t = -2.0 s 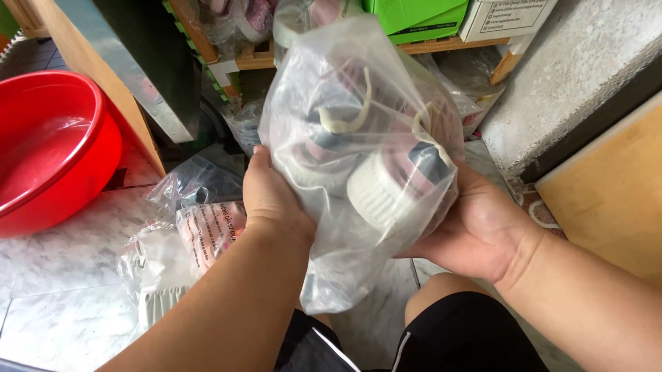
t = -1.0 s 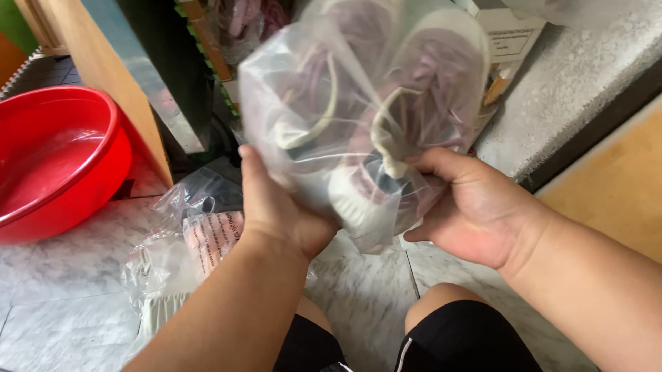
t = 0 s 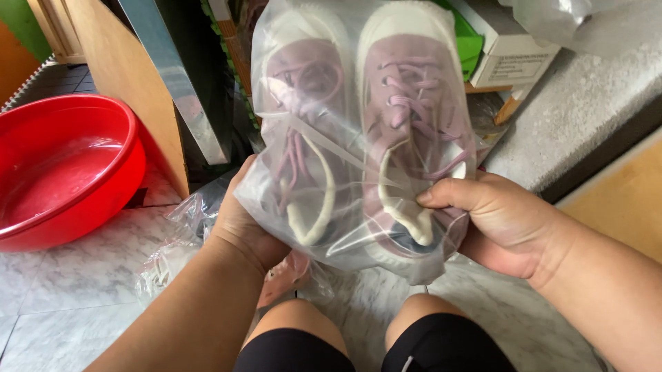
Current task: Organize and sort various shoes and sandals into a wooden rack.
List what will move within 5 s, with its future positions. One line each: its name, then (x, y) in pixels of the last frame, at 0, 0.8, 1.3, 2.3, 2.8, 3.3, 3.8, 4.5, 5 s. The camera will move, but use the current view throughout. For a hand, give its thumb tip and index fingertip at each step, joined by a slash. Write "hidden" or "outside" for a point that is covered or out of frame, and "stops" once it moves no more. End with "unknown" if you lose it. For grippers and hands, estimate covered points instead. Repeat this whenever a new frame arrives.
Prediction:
bagged mauve sneakers with white soles: (360, 139) (417, 12) outside outside (430, 3) hidden hidden hidden hidden
pink clogs in a 'Thank you' bag: (277, 277) (277, 277) (277, 277) (277, 277) (277, 277) (277, 277) (277, 277) (277, 277) (284, 223)
left hand: (275, 147)/(306, 140) outside outside outside outside/(372, 18) (352, 99)/(348, 114) (333, 176)/(330, 182) (242, 292)/(227, 296) (264, 226)/(270, 225)
right hand: (428, 196)/(405, 186) outside outside outside outside/(455, 48) (383, 148)/(376, 172) (371, 205)/(365, 224) (311, 227)/(315, 244) (341, 224)/(351, 234)

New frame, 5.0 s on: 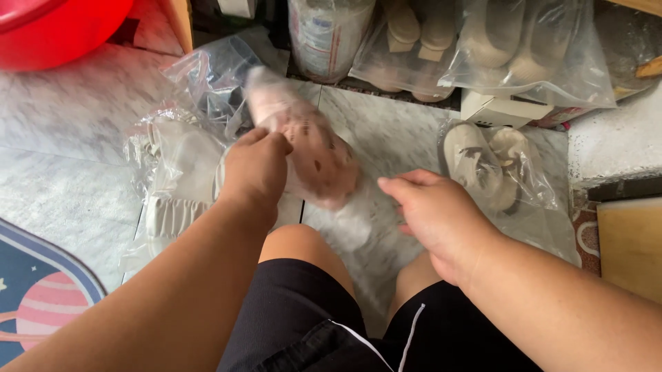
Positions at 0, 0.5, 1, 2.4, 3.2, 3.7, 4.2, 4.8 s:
pink clogs in a 'Thank you' bag: (308, 150) (415, 135) (506, 97) outside outside outside outside outside
left hand: (280, 143)/(286, 140) (287, 34)/(326, 36) outside/(287, 47) unknown
right hand: (383, 177)/(386, 186) (531, 121)/(472, 147) (646, 82)/(588, 55) unknown

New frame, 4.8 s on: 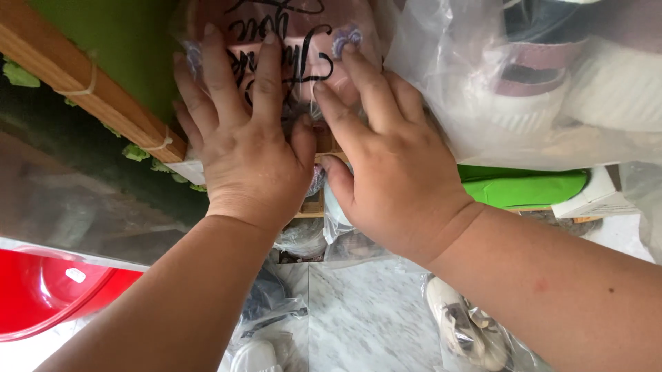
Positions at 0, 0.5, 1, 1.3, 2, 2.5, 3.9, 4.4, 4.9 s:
pink clogs in a 'Thank you' bag: (281, 54) (281, 57) (233, 102) stops
bagged cream lace-up shoes: (465, 329) (465, 329) (465, 329) (465, 329) (465, 329) (465, 329) (481, 331) outside outside
left hand: (302, 127)/(272, 42) (304, 119)/(271, 40) (326, 153)/(275, 84) (350, 217)/(305, 162) outside/(334, 333) outside/(326, 341) (436, 332)/(434, 309) (456, 366)/(470, 356) (395, 335)/(389, 336)
right hand: (330, 166)/(322, 94) (325, 180)/(321, 98) (345, 226)/(343, 149) (365, 271)/(365, 202) outside/(357, 356) outside/(410, 345) (523, 361)/(522, 356) (540, 371)/(494, 353) outside/(489, 341)

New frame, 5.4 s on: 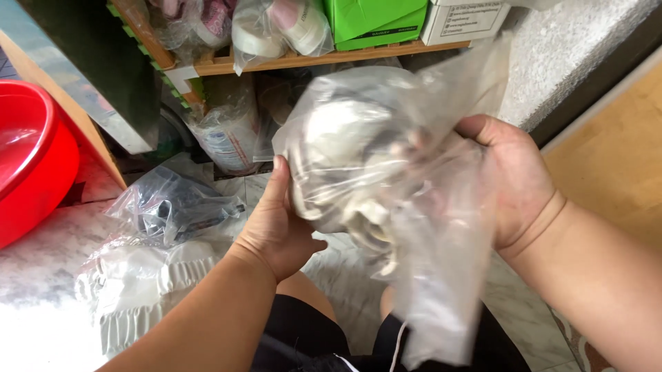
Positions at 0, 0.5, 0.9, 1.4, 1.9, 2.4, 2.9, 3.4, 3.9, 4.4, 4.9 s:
bagged cream lace-up shoes: (367, 170) (386, 186) (347, 153) (378, 172) (375, 179) (370, 138) (349, 40) (370, 12) (368, 8) (397, 7) (417, 26)
left hand: (275, 155)/(316, 167) (315, 147)/(340, 161) (280, 131)/(297, 141) (284, 152)/(263, 172) (311, 152)/(358, 165) (312, 143)/(354, 147) (298, 26)/(334, 39) outside/(351, 19) outside/(340, 3) outside outside
right hand: (456, 117)/(405, 121) (458, 149)/(450, 162) (391, 135)/(414, 147) (432, 158)/(423, 156) (433, 137)/(400, 150) (420, 116)/(382, 129) outside/(367, 23) outside/(388, 17) outside/(392, 40) outside (455, 21)/(469, 26)

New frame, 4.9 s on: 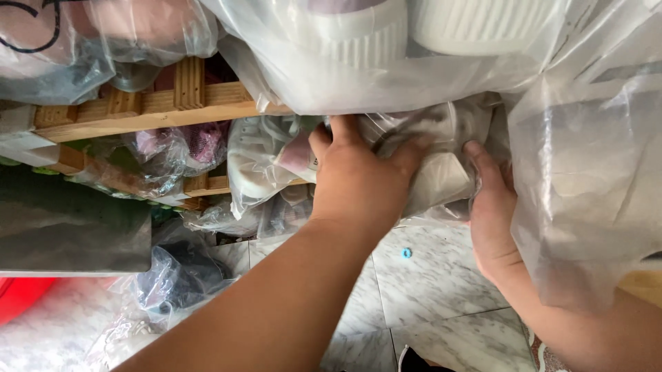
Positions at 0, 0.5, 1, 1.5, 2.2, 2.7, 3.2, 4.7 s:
bagged cream lace-up shoes: (429, 160) (415, 162) (422, 158) (432, 159) (418, 160) (410, 163) (375, 149) (344, 129)
left hand: (414, 143)/(341, 100) (414, 123)/(311, 104) (414, 104)/(308, 101) (430, 105)/(326, 111) (394, 103)/(341, 91) (378, 118)/(375, 110) (330, 87)/(354, 101) (291, 111)/(308, 101)
right hand: (475, 152)/(491, 140) (466, 148)/(450, 142) (468, 108)/(459, 120) (474, 122)/(476, 106) (439, 92)/(426, 97) (450, 100)/(433, 104) (432, 115)/(418, 122) (396, 129)/(415, 89)

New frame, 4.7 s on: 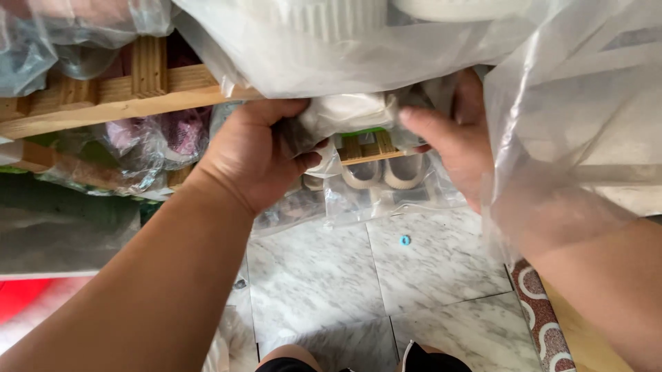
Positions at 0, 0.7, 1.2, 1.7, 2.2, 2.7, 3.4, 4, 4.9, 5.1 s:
bagged cream lace-up shoes: (352, 116) (304, 119) (285, 123) (272, 111) hidden hidden hidden hidden hidden hidden
left hand: (296, 96)/(314, 86) (228, 105)/(221, 96) (208, 124)/(190, 100) (197, 107)/(186, 94) (226, 106)/(208, 114) (259, 134)/(228, 98) (265, 226)/(267, 203) (213, 317)/(214, 295) (206, 323)/(208, 300) (200, 310)/(195, 290)
right hand: (407, 115)/(425, 74) (355, 129)/(378, 69) (342, 146)/(353, 89) (327, 107)/(350, 80) (337, 89)/(341, 90) (332, 125)/(336, 80) (327, 250)/(332, 192) (267, 357)/(262, 316) (266, 350)/(266, 316) (269, 344)/(267, 311)

